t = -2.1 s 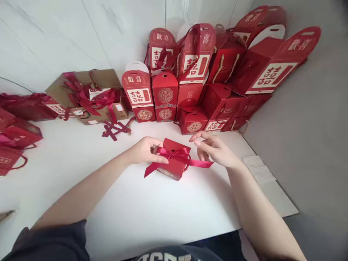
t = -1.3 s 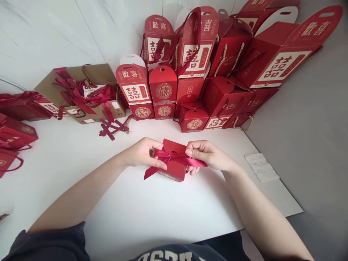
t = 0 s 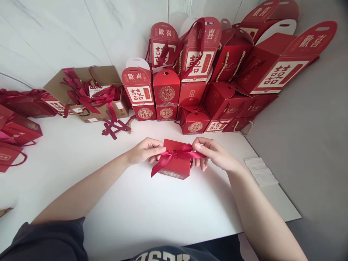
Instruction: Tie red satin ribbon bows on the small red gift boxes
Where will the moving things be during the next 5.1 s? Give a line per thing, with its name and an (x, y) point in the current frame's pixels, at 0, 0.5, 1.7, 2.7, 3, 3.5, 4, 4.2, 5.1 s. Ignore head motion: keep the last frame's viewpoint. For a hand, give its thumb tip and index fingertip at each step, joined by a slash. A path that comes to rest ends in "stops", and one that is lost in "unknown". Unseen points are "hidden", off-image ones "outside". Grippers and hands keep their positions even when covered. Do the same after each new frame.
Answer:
left hand: (166, 149)/(157, 159) (167, 150)/(153, 158) (159, 173)/(153, 175) (164, 154)/(164, 147) (172, 158)/(166, 158) (164, 152)/(155, 160) (161, 166)/(154, 177) stops
right hand: (193, 144)/(196, 154) (192, 159)/(197, 172) (187, 149)/(193, 154) (190, 141)/(190, 149) (187, 146)/(191, 151) (188, 155)/(194, 165) (185, 151)/(190, 160) (186, 149)/(190, 161) (185, 152)/(197, 159)

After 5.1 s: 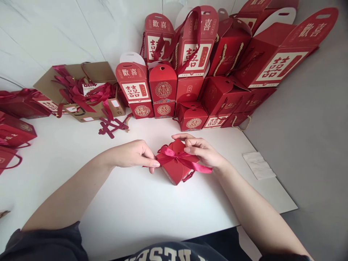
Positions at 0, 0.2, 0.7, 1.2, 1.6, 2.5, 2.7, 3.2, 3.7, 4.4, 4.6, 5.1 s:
small red gift box with satin bow: (176, 162) (177, 161) (179, 164) (180, 164) (179, 162) (177, 160) (178, 160) (177, 162) (174, 157) (173, 158) (173, 158) (170, 155)
left hand: (160, 165)/(153, 174) (160, 169)/(148, 173) (169, 168)/(165, 163) (168, 171)/(159, 162) (169, 154)/(155, 161) (179, 155)/(158, 157) (178, 158)/(158, 159) (177, 153)/(155, 157) (175, 148)/(156, 157) (176, 161)/(153, 154) (176, 161)/(155, 156) (176, 155)/(155, 152)
right hand: (183, 149)/(196, 156) (188, 142)/(191, 154) (187, 147)/(195, 160) (187, 151)/(199, 159) (186, 152)/(199, 160) (184, 146)/(193, 152) (185, 136)/(186, 140) (201, 161)/(197, 165) (168, 183)/(172, 176) (167, 184)/(169, 186) (168, 186)/(169, 187) (174, 195)/(172, 186)

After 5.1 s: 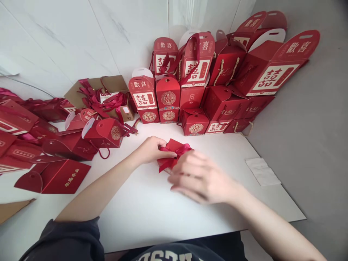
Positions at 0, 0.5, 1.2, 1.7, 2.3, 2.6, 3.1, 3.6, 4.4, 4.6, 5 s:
small red gift box with satin bow: (173, 156) (173, 155) (175, 157) (174, 157) (176, 161) (176, 158) (180, 153) stops
left hand: (178, 155)/(159, 153) (176, 152)/(157, 150) (174, 156)/(160, 153) (178, 152)/(158, 150) (165, 164)/(153, 160) (168, 160)/(166, 168) (167, 150)/(166, 158) (161, 170)/(160, 173) (172, 141)/(169, 142) (167, 136)/(170, 134) (171, 153)/(166, 149)
right hand: (174, 188)/(172, 181) (184, 155)/(181, 144) (197, 147)/(186, 145) (182, 156)/(183, 159) (187, 150)/(186, 154) (187, 152)/(190, 160) (189, 142)/(196, 151) (189, 139)/(189, 145) (192, 149)/(186, 144) (190, 150)/(184, 138) (190, 153)/(187, 152)

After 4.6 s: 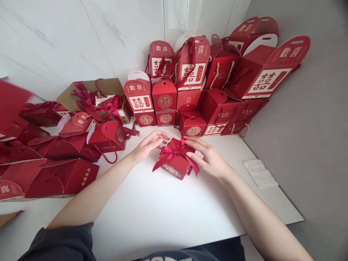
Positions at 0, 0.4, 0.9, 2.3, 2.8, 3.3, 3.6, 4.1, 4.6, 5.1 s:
small red gift box with satin bow: (177, 159) (176, 159) (176, 152) (201, 213) stops
small red box with gold emblem and red cord: (108, 137) (108, 137) (108, 137) (108, 137) (107, 145) (164, 147) (204, 144) (216, 139) hidden hidden
small red box with white double-happiness label: (17, 181) (17, 181) (17, 181) (17, 181) (36, 189) (99, 165) (133, 152) (161, 138) (170, 133) (172, 126)
red petal-top box with gold lettering: (63, 178) (63, 178) (63, 178) (63, 178) (75, 186) (130, 175) (159, 169) (179, 167) (207, 150) (222, 141)
left hand: (164, 141)/(168, 138) (168, 158)/(164, 153) (167, 152)/(164, 150) unknown
right hand: (189, 155)/(181, 143) (188, 158)/(186, 157) (170, 174)/(161, 165) (137, 155)/(132, 134) (117, 156)/(118, 125) (175, 159)/(172, 128) (214, 154)/(213, 125) (180, 190)/(169, 150) (209, 158)/(195, 133) (225, 142)/(211, 125)

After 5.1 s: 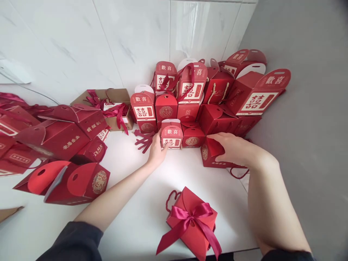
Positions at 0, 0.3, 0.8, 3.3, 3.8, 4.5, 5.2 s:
small red gift box with satin bow: (192, 221) (192, 221) (192, 221) (192, 221) (192, 221) (175, 204) (180, 196)
small red box with gold emblem and red cord: hidden hidden (235, 154) (224, 152) stops
red petal-top box with gold lettering: (217, 152) (213, 153) (213, 152) (192, 152) stops
larger red box with round gold emblem: (80, 183) (80, 183) (81, 197) (232, 121) (256, 137) (261, 135) (261, 135)
red double-happiness box with white-lined flaps: hidden hidden hidden (120, 174) (183, 128) (195, 118) (193, 116)
red box with gold rope handle: hidden hidden hidden hidden (76, 202) (76, 202) (136, 157)
left hand: (167, 143)/(161, 129) (158, 162)/(155, 142) (85, 199)/(69, 180) (122, 182)/(108, 144) (191, 146)/(173, 94) (195, 115)/(193, 97) (103, 147)/(101, 134)
right hand: (220, 154)/(208, 136) (212, 153)/(207, 138) (221, 146)/(219, 134) (235, 142)/(237, 93) (265, 130)/(261, 112) (183, 236)/(161, 188) (148, 162)/(123, 148)

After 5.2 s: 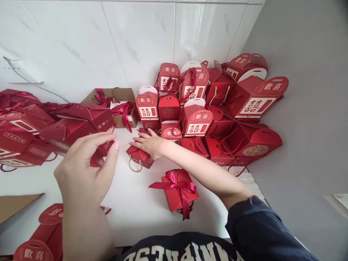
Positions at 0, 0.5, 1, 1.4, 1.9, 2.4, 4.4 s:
red box with gold rope handle: (141, 154) (209, 129) (215, 137) (221, 137) stops
small pale red box with folded lettered flaps: (45, 236) (45, 236) (45, 236) (45, 236) (162, 150) (169, 150) (169, 150)
small dark red box with cord handle: hidden hidden (112, 180) (113, 177) (144, 155) (151, 138) (142, 141)
left hand: (116, 146)/(115, 135) (145, 185)/(155, 179) (123, 180)/(112, 165) (121, 184)/(104, 155) (148, 164)/(147, 143) (153, 135)/(157, 120) unknown
right hand: (152, 158)/(129, 145) (215, 145)/(213, 105) (210, 143)/(200, 126) (187, 154)/(181, 136) (167, 165)/(161, 142) (176, 179)/(166, 155) (106, 174)/(106, 159)

